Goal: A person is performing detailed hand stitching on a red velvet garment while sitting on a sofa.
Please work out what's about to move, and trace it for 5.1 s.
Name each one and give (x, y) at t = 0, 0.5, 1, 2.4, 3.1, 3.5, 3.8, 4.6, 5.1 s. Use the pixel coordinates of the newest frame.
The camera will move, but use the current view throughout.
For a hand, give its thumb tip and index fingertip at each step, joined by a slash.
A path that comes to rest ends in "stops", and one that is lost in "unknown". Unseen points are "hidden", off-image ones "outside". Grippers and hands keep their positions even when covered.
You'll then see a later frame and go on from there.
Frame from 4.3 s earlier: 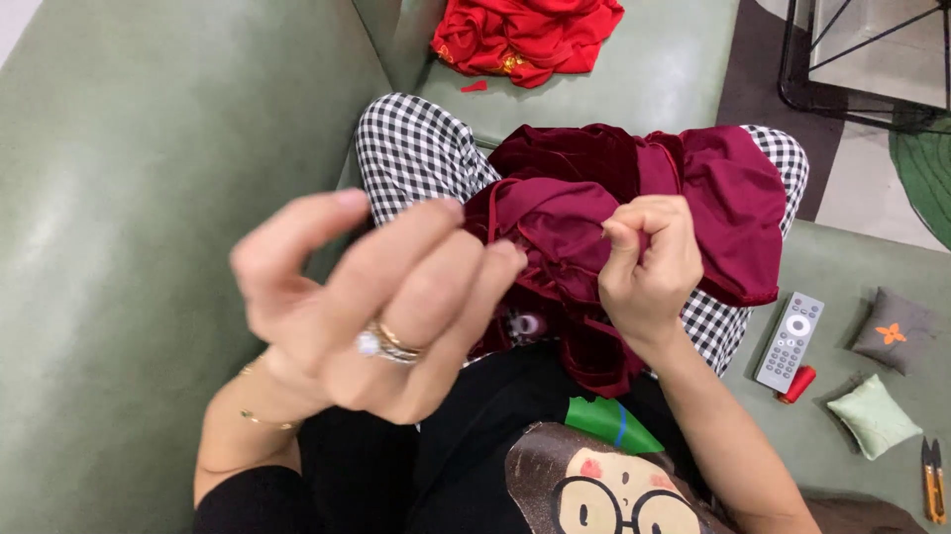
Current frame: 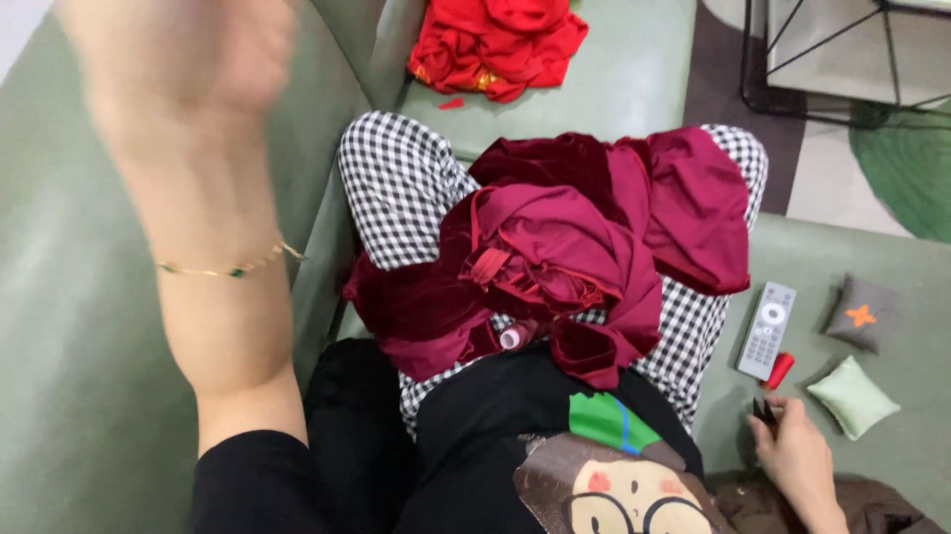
sewing needle with thread: hidden hidden hidden (325, 29) hidden hidden hidden (394, 68) (527, 123)
orange-handled thread snips: (765, 415) (757, 427) (749, 439) stops
right hand: (753, 424)/(773, 407) (599, 220)/(588, 148) (701, 325)/(702, 339) (625, 254)/(624, 251) (783, 320)/(780, 318) (743, 317)/(748, 280) (561, 192)/(568, 114) (705, 323)/(711, 341) (736, 375)/(728, 399)

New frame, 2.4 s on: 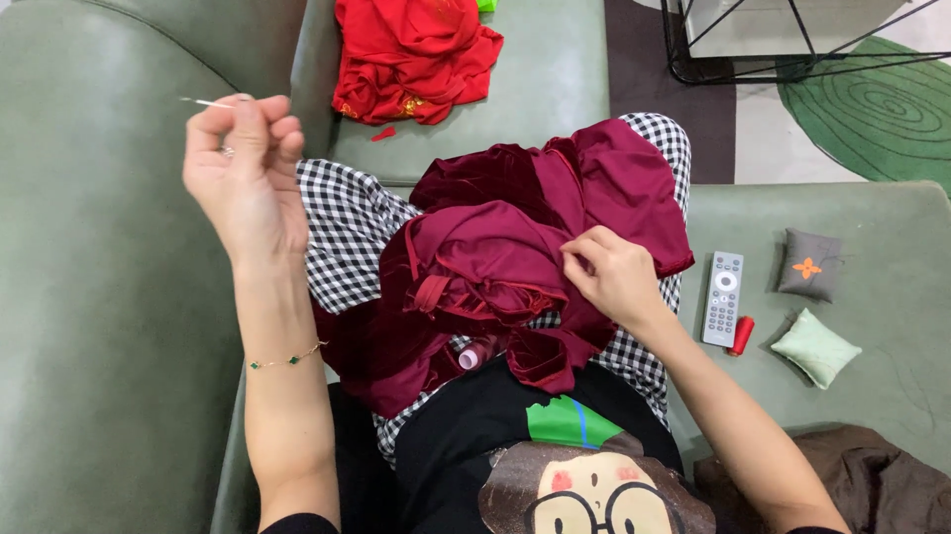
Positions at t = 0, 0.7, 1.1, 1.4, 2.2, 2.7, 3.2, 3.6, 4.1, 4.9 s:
sewing needle with thread: (205, 102) hidden hidden hidden (285, 126) (417, 158) (577, 198) (576, 197) (573, 205) (566, 230)
left hand: (247, 100)/(241, 117) (200, 93)/(185, 107) (303, 84)/(272, 97) (474, 144)/(445, 84) (354, 113)/(362, 98) (600, 251)/(604, 250) (586, 240)/(595, 240) (584, 243)/(597, 244) (584, 243)/(591, 246) (621, 319)/(621, 305)
right hand: (566, 253)/(565, 251) (733, 287)/(731, 285) (683, 296)/(679, 260) (462, 219)/(459, 141) (642, 312)/(652, 327) (664, 363)/(663, 387) (644, 333)/(667, 314) (590, 278)/(594, 239) (632, 268)/(616, 287) (624, 261)/(613, 253)

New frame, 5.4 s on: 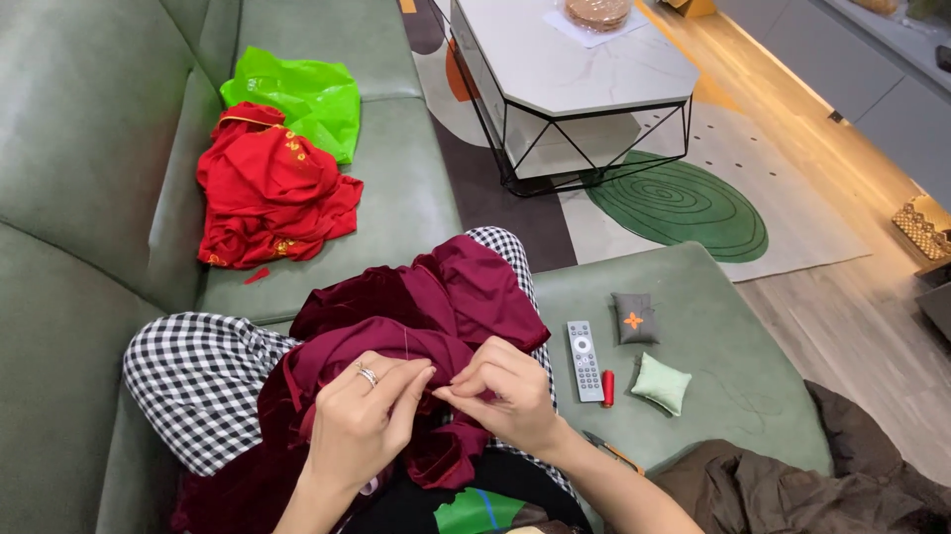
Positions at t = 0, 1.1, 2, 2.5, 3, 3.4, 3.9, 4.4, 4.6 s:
burgundy velvet garment: (386, 341) (386, 341) (368, 372) (359, 366) (361, 359) (357, 366) (350, 366) (357, 360) (358, 360)
sewing needle with thread: (406, 343) hidden hidden hidden hidden (420, 421) (416, 422) stops
left hand: (427, 371)/(426, 369) (430, 378)/(437, 361) (460, 430)/(460, 404) (415, 419)/(423, 364) (358, 368)/(353, 362) (411, 430)/(402, 402) (414, 433)/(405, 408) stops
right hand: (434, 393)/(461, 393) (490, 400)/(485, 388) unknown

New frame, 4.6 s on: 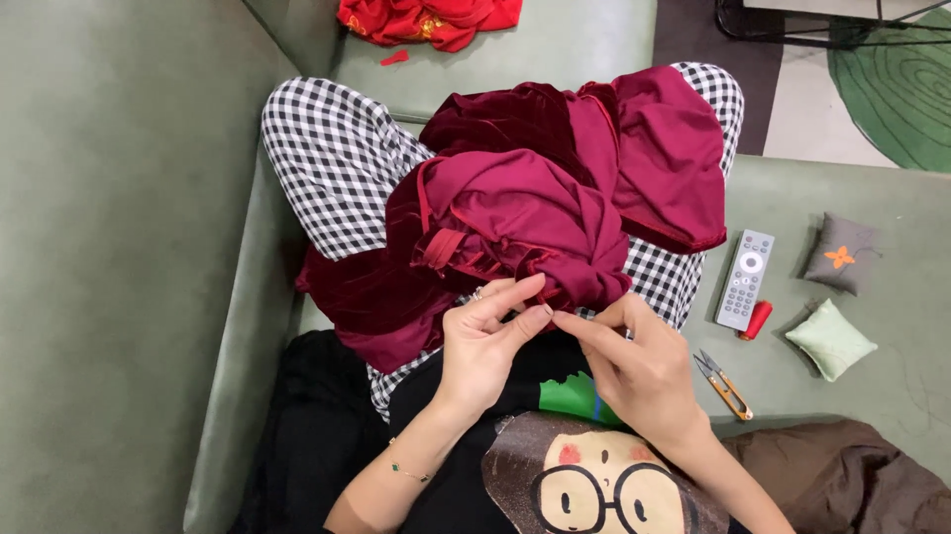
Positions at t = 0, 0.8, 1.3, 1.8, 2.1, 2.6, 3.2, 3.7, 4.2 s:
burgundy velvet garment: (517, 212) (517, 210) (520, 211) (519, 211) (520, 212) (541, 224) (524, 223) stops
left hand: (547, 314)/(540, 278) (535, 309)/(531, 275) (538, 312)/(533, 278) (535, 312)/(534, 277) (543, 324)/(542, 284) (565, 337)/(560, 296) (553, 323)/(547, 282) (541, 311)/(533, 272) (539, 307)/(532, 269)
right hand: (585, 322)/(560, 311) (575, 329)/(564, 314) (576, 327)/(566, 314) (567, 328)/(563, 319) (553, 343)/(564, 329) (588, 322)/(589, 327) outside outside outside

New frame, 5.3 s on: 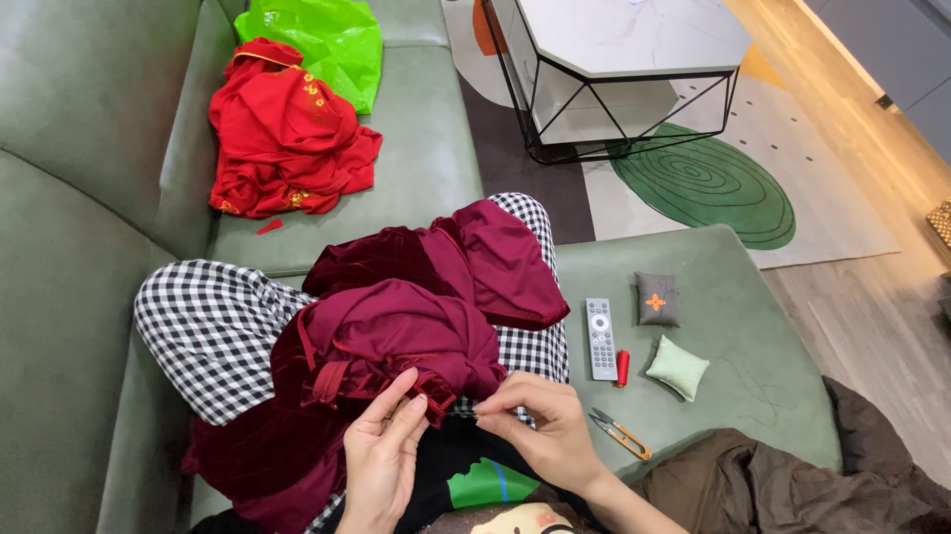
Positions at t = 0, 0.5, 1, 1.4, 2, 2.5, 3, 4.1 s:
burgundy velvet garment: (394, 337) (392, 337) (393, 334) (393, 335) (393, 331) (387, 326) (369, 336) (372, 333)
sewing needle with thread: (465, 411) (453, 411) (452, 409) (452, 413) hidden hidden (426, 414) (430, 418)
right hand: (477, 417)/(477, 410) (465, 418)/(465, 413) (466, 418)/(463, 407) (467, 418)/(465, 412) (530, 457)/(533, 464) (598, 512)/(617, 525) (447, 430)/(434, 410) (440, 432)/(436, 413)

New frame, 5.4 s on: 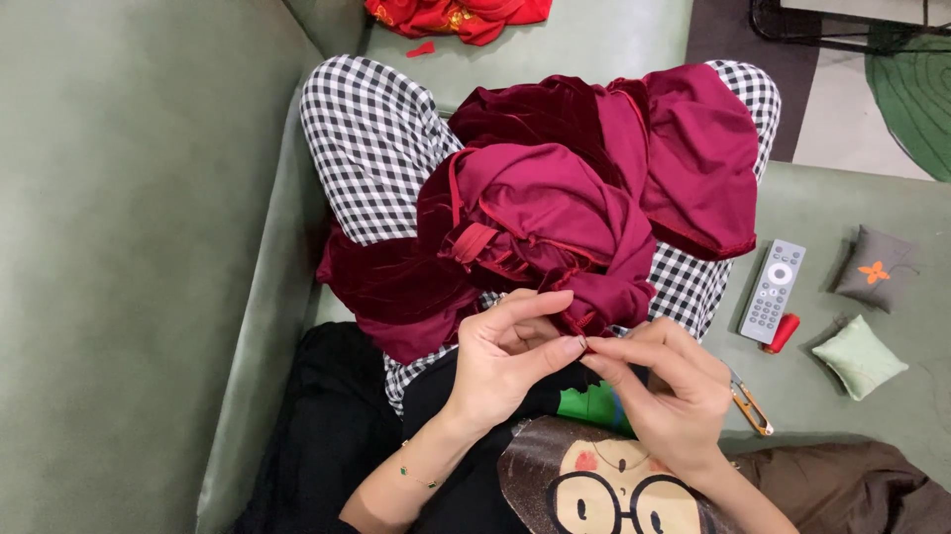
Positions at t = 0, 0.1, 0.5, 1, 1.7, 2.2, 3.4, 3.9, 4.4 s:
left hand: (577, 348)/(568, 297) (580, 350)/(572, 296) (581, 351)/(570, 285) (560, 320)/(554, 287) (560, 331)/(552, 287) (576, 343)/(557, 279) (583, 340)/(560, 245) (584, 341)/(565, 246) (588, 309)/(593, 245)
right hand: (587, 355)/(596, 339) (592, 351)/(597, 340) (580, 362)/(602, 347) (584, 342)/(592, 327) (579, 348)/(590, 333) (569, 344)/(587, 338) unknown

